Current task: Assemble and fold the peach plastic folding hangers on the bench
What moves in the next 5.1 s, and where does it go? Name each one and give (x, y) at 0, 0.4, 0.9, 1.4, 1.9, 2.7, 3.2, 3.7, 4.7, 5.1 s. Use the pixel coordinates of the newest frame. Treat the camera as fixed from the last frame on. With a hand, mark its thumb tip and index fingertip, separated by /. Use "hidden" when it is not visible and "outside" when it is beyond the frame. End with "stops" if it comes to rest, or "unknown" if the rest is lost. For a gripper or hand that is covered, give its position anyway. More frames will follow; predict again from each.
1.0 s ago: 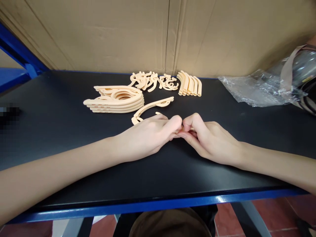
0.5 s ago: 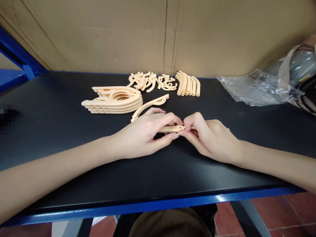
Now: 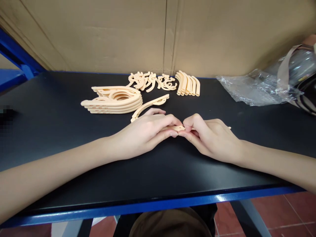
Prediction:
peach plastic folding hanger: (170, 128) (170, 128) (170, 130) (171, 132) (171, 131) (172, 133) (171, 130) (172, 131) (171, 135) (167, 133)
left hand: (177, 132)/(180, 132) (179, 133)/(182, 122) (179, 135)/(177, 134) (179, 138)/(177, 139) (178, 135)/(174, 137) (175, 137)/(173, 138) (174, 132)/(172, 136) (177, 135)/(173, 137) (178, 141)/(177, 138) (171, 127)/(174, 128)
right hand: (181, 133)/(186, 132) (182, 133)/(189, 133) (183, 136)/(191, 135) (183, 140)/(193, 139) (189, 133)/(183, 135) (186, 137)/(180, 139) (186, 134)/(178, 134) (181, 140)/(189, 132) (183, 144)/(193, 139) (191, 140)/(188, 140)

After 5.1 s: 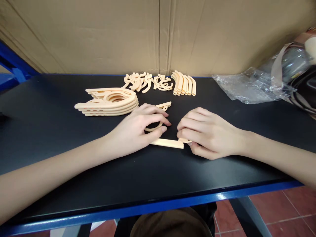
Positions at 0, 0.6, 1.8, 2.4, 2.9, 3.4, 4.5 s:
left hand: (166, 128)/(170, 129) (165, 125)/(167, 126) (165, 127)/(164, 127) (165, 125)/(165, 123) (164, 124)/(163, 123) (166, 121)/(165, 123) (156, 121)/(168, 124)
right hand: (186, 139)/(184, 140) (184, 133)/(176, 133) (176, 151)/(173, 131) (178, 150)/(174, 133) (180, 160)/(174, 140) (185, 147)/(176, 147) (184, 136)/(173, 137)

